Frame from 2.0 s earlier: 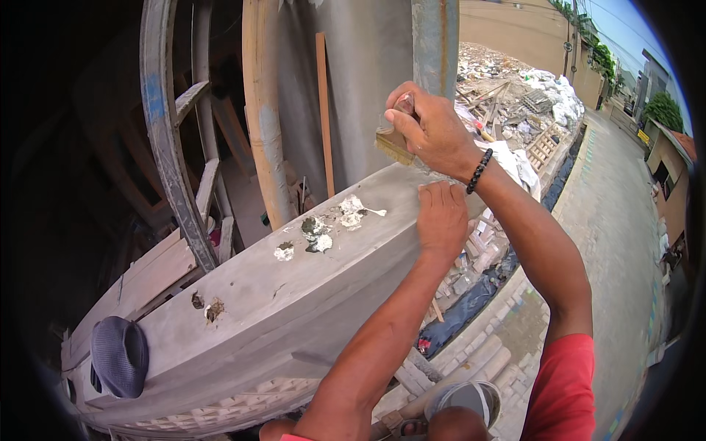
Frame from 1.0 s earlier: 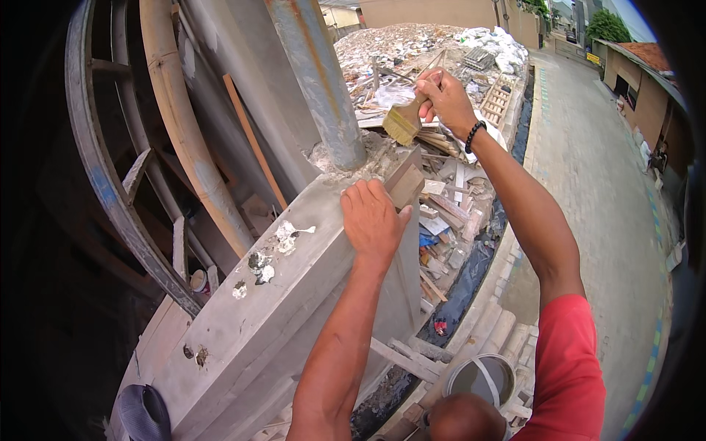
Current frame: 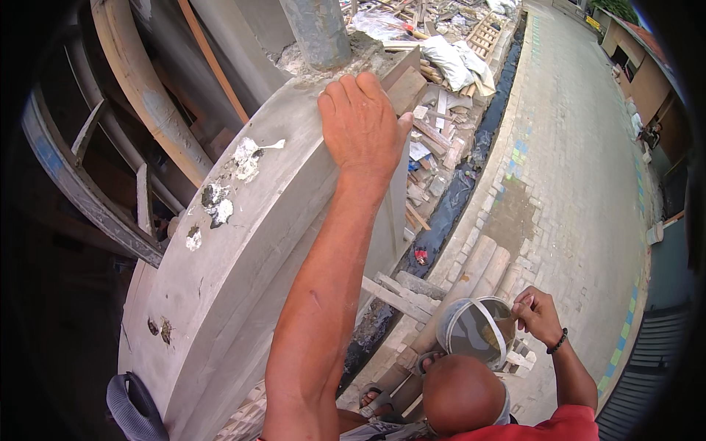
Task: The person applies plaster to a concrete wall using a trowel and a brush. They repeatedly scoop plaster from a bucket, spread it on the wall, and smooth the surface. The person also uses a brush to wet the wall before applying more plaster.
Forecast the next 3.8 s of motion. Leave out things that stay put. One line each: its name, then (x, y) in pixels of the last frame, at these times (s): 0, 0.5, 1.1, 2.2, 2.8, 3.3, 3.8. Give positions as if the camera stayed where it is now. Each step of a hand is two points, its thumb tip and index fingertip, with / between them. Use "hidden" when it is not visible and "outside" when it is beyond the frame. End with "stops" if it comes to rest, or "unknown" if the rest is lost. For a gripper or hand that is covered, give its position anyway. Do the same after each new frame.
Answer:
wooden plastering float: (404, 82) (399, 83) (393, 94) stops
left hand: (404, 115)/(371, 90) (400, 120)/(368, 97) (361, 108)/(337, 85) (342, 121)/(355, 96) (343, 128)/(356, 97) (346, 128)/(356, 98) (375, 125)/(353, 71)
right hand: (516, 305)/(518, 308) (460, 174)/(458, 148) (396, 98)/(414, 87) (395, 98)/(415, 89) (405, 92)/(419, 90) (412, 93)/(420, 88) (406, 93)/(409, 86)

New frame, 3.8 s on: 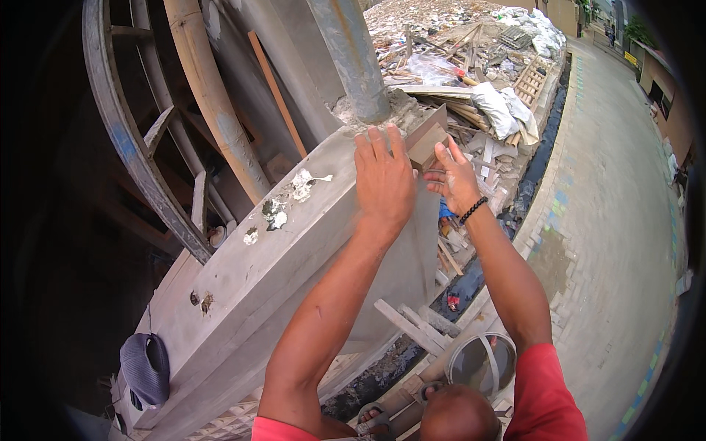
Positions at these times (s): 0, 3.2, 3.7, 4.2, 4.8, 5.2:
wooden plastering float: (425, 141) hidden hidden (450, 132) (434, 144) (434, 139)
wooden-handled steel trowel: hidden outside outside outside (219, 404) (399, 200)
left hand: (409, 170)/(393, 126) outside outside outside (264, 439)/(257, 428) (389, 269)/(368, 241)

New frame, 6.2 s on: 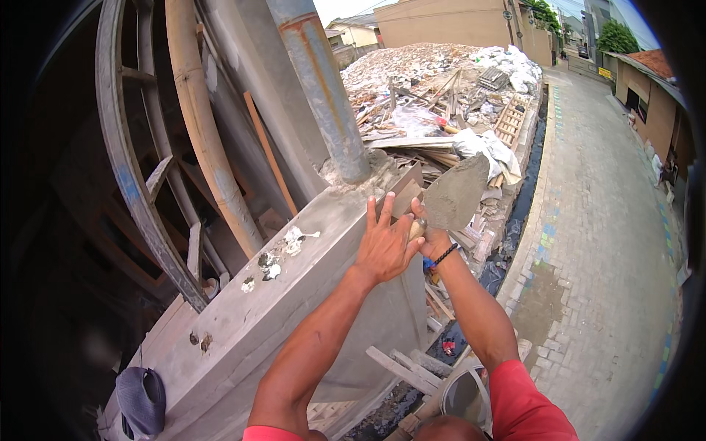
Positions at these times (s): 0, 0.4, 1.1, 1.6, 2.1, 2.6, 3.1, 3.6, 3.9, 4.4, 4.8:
wooden-handled steel trowel: (447, 201) (447, 199) (457, 194) (451, 194) (452, 182) (448, 179) (436, 169) (456, 177) (478, 178) (425, 155) (397, 153)
left hand: (421, 240)/(412, 214) (422, 236)/(410, 213) (426, 237)/(413, 210) (412, 236)/(408, 213) (404, 235)/(409, 215) (400, 217)/(366, 185) (402, 218)/(370, 195) stops
right hand: (413, 201)/(414, 203) (425, 214)/(418, 214) (439, 210)/(429, 207) (443, 197)/(429, 202) (444, 191)/(431, 195) (440, 191)/(426, 195) (440, 198)/(440, 188) (466, 204)/(459, 201) (488, 219)/(483, 212) (427, 157)/(429, 166) (392, 148)/(396, 156)

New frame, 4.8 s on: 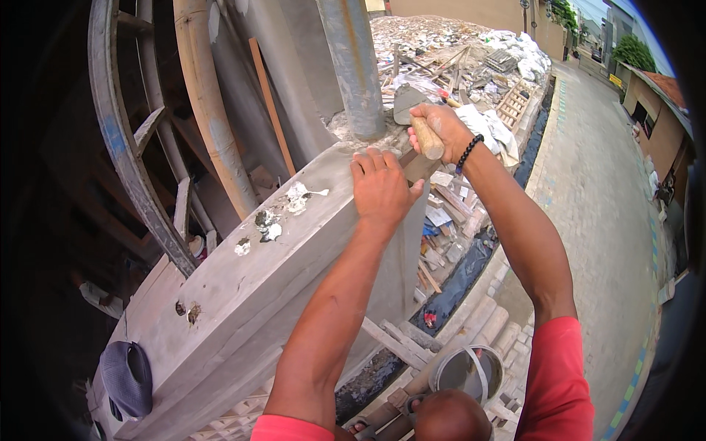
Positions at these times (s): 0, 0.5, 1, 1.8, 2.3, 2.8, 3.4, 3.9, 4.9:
wooden plastering float: (420, 161) (420, 163) (420, 163) (421, 165) (420, 165) (421, 163) (421, 163) (419, 166) (416, 179)
wooden-handled steel trowel: (415, 115) (416, 108) (413, 107) (426, 105) (414, 111) (414, 105) (419, 102) (416, 111) (406, 127)
right hand: (411, 109)/(413, 118) (410, 102)/(411, 112) (406, 105)/(407, 114) (408, 111)/(407, 122) (414, 109)/(414, 119) (411, 103)/(412, 115) (411, 103)/(413, 112) (408, 113)/(409, 122) (403, 123)/(406, 132)

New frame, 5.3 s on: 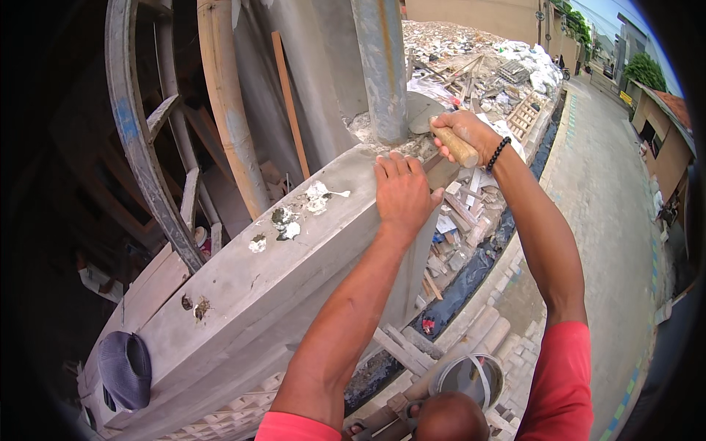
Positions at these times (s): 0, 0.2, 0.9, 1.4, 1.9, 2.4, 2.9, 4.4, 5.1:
wooden-handled steel trowel: (432, 122) (467, 104) (463, 149) (468, 138) (460, 138) (474, 117) (450, 102) (428, 122) (444, 105)
left hand: (435, 189)/(407, 163) (438, 190)/(411, 165) (438, 198)/(420, 185) (437, 199)/(419, 186) (437, 196)/(422, 182) (438, 191)/(418, 172) (439, 191)/(419, 169) unknown
right hand: (439, 117)/(441, 126) (463, 106)/(464, 115) (504, 192)/(490, 168) (504, 182)/(491, 158) (503, 169)/(487, 151) (475, 141)/(477, 144) (435, 110)/(436, 122) (434, 116)/(433, 129) (436, 111)/(431, 122)

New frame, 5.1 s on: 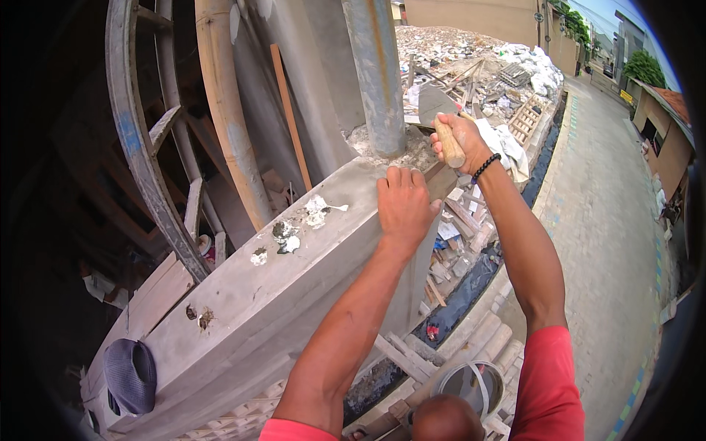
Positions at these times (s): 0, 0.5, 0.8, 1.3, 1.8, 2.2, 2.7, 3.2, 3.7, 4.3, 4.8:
wooden-handled steel trowel: (439, 116) (444, 111) (456, 104) (432, 125) (456, 108) (438, 125) (448, 112) (428, 130) stops
right hand: (431, 122)/(427, 133) (441, 113)/(440, 125) (449, 109)/(452, 119) (432, 114)/(435, 125) (444, 111)/(445, 122) (436, 117)/(438, 128) (444, 111)/(444, 122) (430, 124)/(434, 135) (432, 130)/(436, 140) stops

